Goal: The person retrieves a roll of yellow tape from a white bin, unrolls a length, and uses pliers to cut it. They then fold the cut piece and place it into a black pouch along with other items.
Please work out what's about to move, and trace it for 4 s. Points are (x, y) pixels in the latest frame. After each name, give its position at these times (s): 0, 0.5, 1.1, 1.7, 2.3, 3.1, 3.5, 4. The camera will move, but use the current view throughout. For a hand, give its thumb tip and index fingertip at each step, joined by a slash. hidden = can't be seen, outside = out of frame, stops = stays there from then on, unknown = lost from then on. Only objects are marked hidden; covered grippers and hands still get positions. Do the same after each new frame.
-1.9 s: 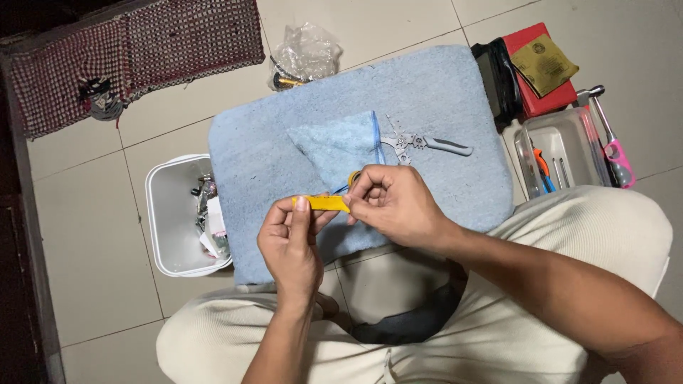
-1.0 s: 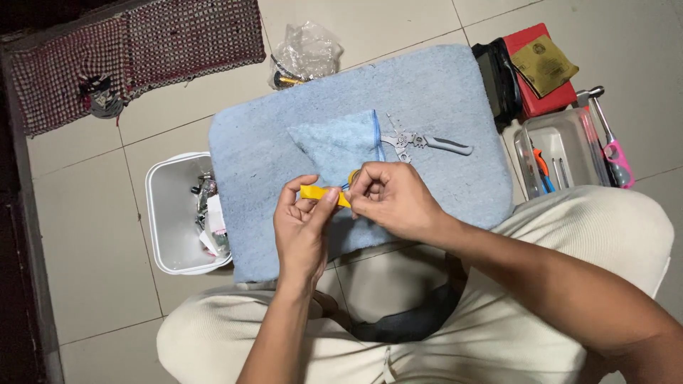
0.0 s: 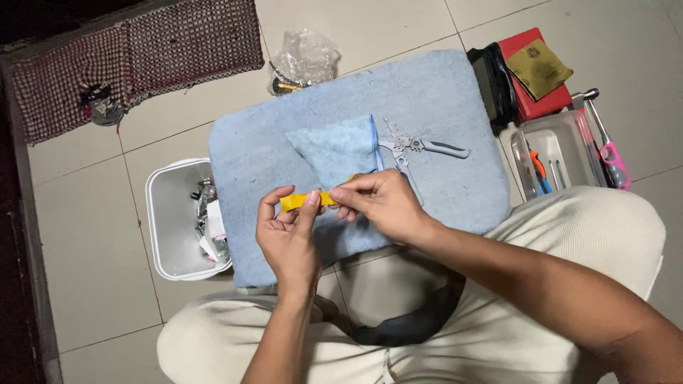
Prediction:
strip of yellow tape: (307, 201) (317, 203) (324, 195) (327, 190) (321, 190) (337, 190) (338, 191) (341, 196)
left hand: (314, 198)/(294, 188) (317, 200)/(299, 189) (301, 187)/(298, 175) (303, 174)/(316, 172) (314, 181)/(320, 182) (331, 194)/(335, 180) (331, 192)/(342, 189) (333, 198)/(345, 194)
right hand: (337, 194)/(331, 196) (339, 198)/(350, 214) (340, 205)/(346, 212) (343, 194)/(337, 204) (335, 214)/(332, 195) (341, 187)/(342, 182) (342, 185)/(344, 183) (344, 186)/(340, 173)

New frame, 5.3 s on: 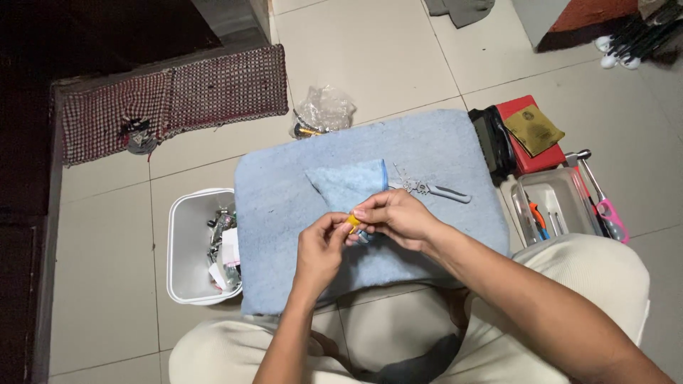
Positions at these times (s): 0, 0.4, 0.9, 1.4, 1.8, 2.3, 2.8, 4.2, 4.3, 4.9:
strip of yellow tape: (353, 222) (353, 215) (342, 205) (326, 177) (331, 131) hidden hidden (329, 86) (328, 84) (317, 123)
left hand: (349, 223)/(357, 221) (346, 222)/(345, 211) (332, 213)/(339, 208) (323, 183)/(328, 180) (317, 134)/(315, 129) (314, 129)/(298, 120) (296, 133)/(288, 123) (313, 145)/(292, 119) (315, 147)/(295, 115) (312, 152)/(295, 128)
right hand: (359, 212)/(355, 215) (358, 218)/(353, 205) (352, 198)/(349, 180) (333, 173)/(331, 171) (330, 132)/(329, 131) (333, 108)/(332, 105) (338, 119)/(335, 118) (338, 90)/(333, 89) (337, 91)/(332, 83) (338, 104)/(333, 100)

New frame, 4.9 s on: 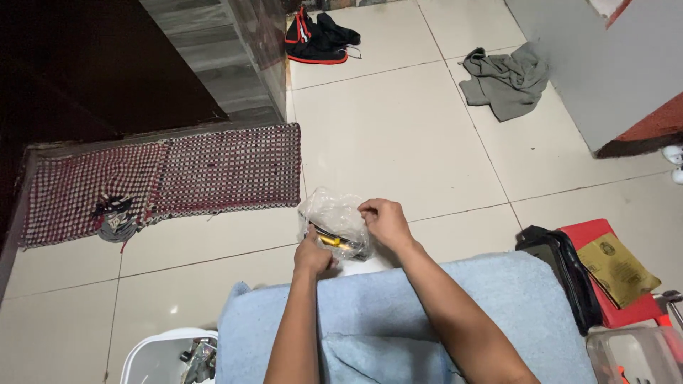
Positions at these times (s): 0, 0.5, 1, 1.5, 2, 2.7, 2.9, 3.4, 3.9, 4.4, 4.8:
left hand: (327, 261)/(309, 226) (323, 244)/(316, 231) (315, 293)/(312, 271) outside/(417, 371) outside outside outside outside outside outside outside
right hand: (365, 213)/(360, 208) (366, 231)/(360, 233) (367, 268)/(353, 262) (478, 369)/(468, 360) outside outside outside outside outside outside outside

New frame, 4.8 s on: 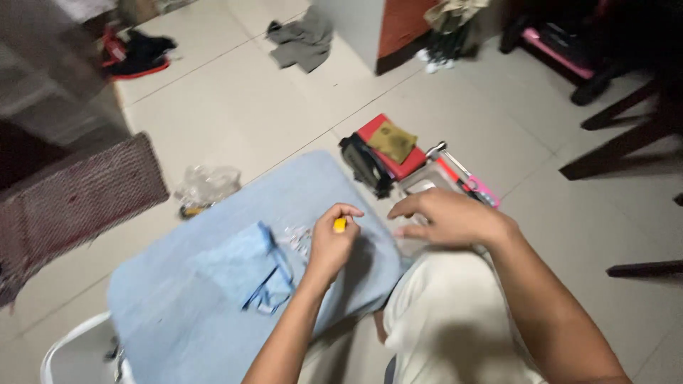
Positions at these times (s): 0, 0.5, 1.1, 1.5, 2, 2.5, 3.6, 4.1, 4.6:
roll of yellow tape: (340, 224) (360, 196) (358, 188) (352, 186) (309, 176) (200, 344) (182, 375) stops
black zippered pouch: (366, 165) (367, 176) (364, 170) (364, 167) (324, 157) (229, 333) (218, 346) (221, 340) (216, 344)
left hand: (355, 222)/(361, 221) (364, 204)/(359, 189) (360, 200)/(354, 182) (358, 195)/(351, 185) (328, 157)/(320, 177) (236, 316)/(225, 322) (214, 360)/(209, 345) stops
right hand: (398, 236)/(390, 216) (379, 215)/(379, 199) (372, 195)/(380, 189) (382, 186)/(382, 187) (353, 196)/(360, 193) (271, 359)/(273, 344) (252, 361)/(237, 323) (274, 349)/(257, 319) (253, 364)/(222, 348)

